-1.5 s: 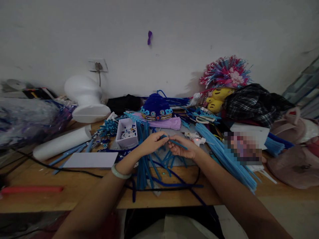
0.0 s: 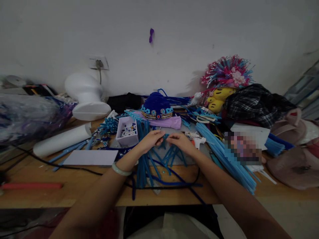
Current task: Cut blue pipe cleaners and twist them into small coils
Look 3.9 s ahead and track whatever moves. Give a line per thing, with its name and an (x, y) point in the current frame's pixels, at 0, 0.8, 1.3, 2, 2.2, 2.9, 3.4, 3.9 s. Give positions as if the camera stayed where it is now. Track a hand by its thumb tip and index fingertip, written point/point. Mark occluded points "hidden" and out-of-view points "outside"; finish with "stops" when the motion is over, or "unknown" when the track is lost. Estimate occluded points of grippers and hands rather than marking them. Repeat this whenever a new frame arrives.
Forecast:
light blue pipe cleaner piece: hidden hidden hidden hidden (170, 147) (165, 133) (162, 133) (169, 138)
left hand: (166, 132)/(163, 139) (165, 141)/(165, 139) (162, 128)/(161, 132) (158, 137)/(157, 138) (159, 139)/(157, 140) (168, 134)/(166, 140) (163, 129)/(164, 134) (170, 138)/(169, 145)
right hand: (166, 140)/(167, 143) (163, 146)/(160, 149) (169, 135)/(168, 136) (171, 143)/(170, 142) (171, 148)/(169, 145) (170, 141)/(167, 138) (171, 135)/(167, 134) (172, 134)/(169, 137)

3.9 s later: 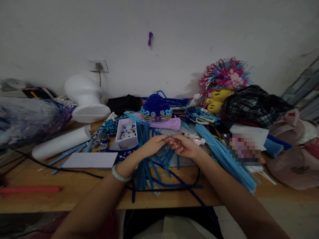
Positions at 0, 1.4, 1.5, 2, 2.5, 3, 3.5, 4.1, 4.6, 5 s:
light blue pipe cleaner piece: (168, 139) (170, 136) (169, 135) (169, 137) (166, 136) (164, 132) (165, 134) (164, 136) (163, 134) (165, 136)
left hand: (169, 139)/(169, 146) (171, 137)/(167, 139) (170, 135)/(166, 139) (169, 135)/(168, 138) (166, 134)/(166, 134) (166, 134)/(163, 131) (163, 130)/(163, 131) (163, 129)/(166, 132) (168, 136)/(167, 136) (166, 132)/(163, 139)
right hand: (171, 136)/(169, 139) (170, 136)/(171, 140) (168, 139)/(170, 143) (166, 140)/(168, 144) (166, 138)/(168, 144) (167, 137)/(167, 137) (168, 138)/(166, 138) (165, 140)/(165, 143) (166, 139)/(166, 139) (167, 139)/(167, 140)

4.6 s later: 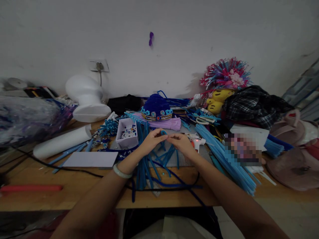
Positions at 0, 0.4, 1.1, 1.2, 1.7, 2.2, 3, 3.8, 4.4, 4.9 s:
light blue pipe cleaner piece: (163, 134) (165, 136) (166, 136) (166, 136) (166, 138) (166, 135) (167, 131) (167, 133) (170, 134) (172, 135)
left hand: (168, 136)/(167, 136) (167, 132)/(163, 139) (167, 133)/(164, 141) (167, 132)/(164, 140) (169, 136)/(166, 142) (166, 132)/(165, 134) (166, 132)/(164, 135) (169, 135)/(167, 137) (171, 137)/(168, 139) (174, 141)/(172, 145)

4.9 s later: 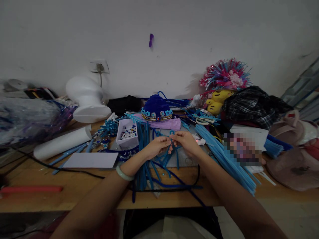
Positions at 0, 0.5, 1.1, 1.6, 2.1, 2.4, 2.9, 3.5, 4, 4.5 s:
light blue pipe cleaner piece: (172, 135) (172, 133) (170, 134) (167, 136) (167, 135) (167, 135) (166, 136) stops
left hand: (174, 141)/(172, 145) (172, 138)/(170, 140) (172, 138)/(167, 137) (168, 134)/(166, 138) (169, 133)/(165, 137) (168, 134)/(164, 136) (169, 137)/(164, 143) (170, 140)/(165, 144) (168, 137)/(162, 141) (170, 138)/(165, 143)
right hand: (169, 135)/(172, 141) (171, 134)/(172, 138) (170, 136)/(171, 141) (168, 139)/(169, 143) (167, 139)/(168, 142) (167, 139)/(166, 143) (166, 141)/(169, 146) (169, 146)/(170, 149) (168, 142)/(167, 143) (168, 142)/(170, 142)

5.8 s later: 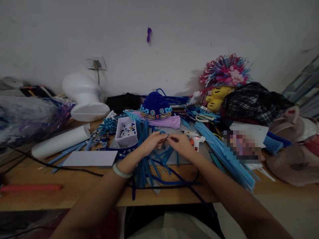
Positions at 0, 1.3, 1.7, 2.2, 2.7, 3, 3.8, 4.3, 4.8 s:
light blue pipe cleaner piece: (163, 134) (167, 129) (158, 126) (158, 133) hidden hidden hidden hidden hidden
light blue pipe cleaner piece: hidden hidden hidden (178, 157) (176, 147) (174, 140) (170, 130) (168, 133) (172, 134)
left hand: (170, 134)/(162, 139) (163, 126)/(165, 133) (160, 132)/(159, 136) (157, 136)/(154, 138) (168, 140)/(166, 143) (174, 144)/(173, 140) (162, 137)/(162, 135) (159, 137)/(162, 136) (173, 138)/(173, 139)
right hand: (168, 139)/(167, 144) (170, 131)/(169, 133) (171, 132)/(168, 129) (171, 142)/(170, 142) unknown

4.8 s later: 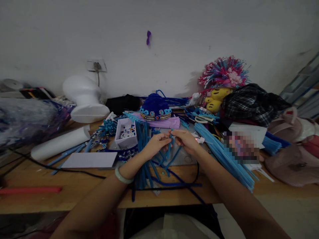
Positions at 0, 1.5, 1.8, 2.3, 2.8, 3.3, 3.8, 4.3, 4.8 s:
light blue pipe cleaner piece: (171, 135) (171, 135) (171, 137) (169, 134) (168, 134) (167, 135) (165, 133) (163, 135) (166, 138)
left hand: (173, 140)/(173, 140) (173, 139)/(170, 143) (173, 140)/(171, 143) (171, 137)/(168, 139) (171, 137)/(167, 136) (167, 134)/(167, 135) (165, 134)/(165, 132) (168, 135)/(164, 139) (166, 138)/(165, 144)
right hand: (171, 132)/(168, 134) (173, 129)/(172, 136) (171, 130)/(172, 137) (171, 133)/(172, 137) (169, 136)/(168, 139) (168, 139)/(168, 138) (166, 138)/(166, 135) (166, 140)/(165, 138) (167, 143)/(166, 144)

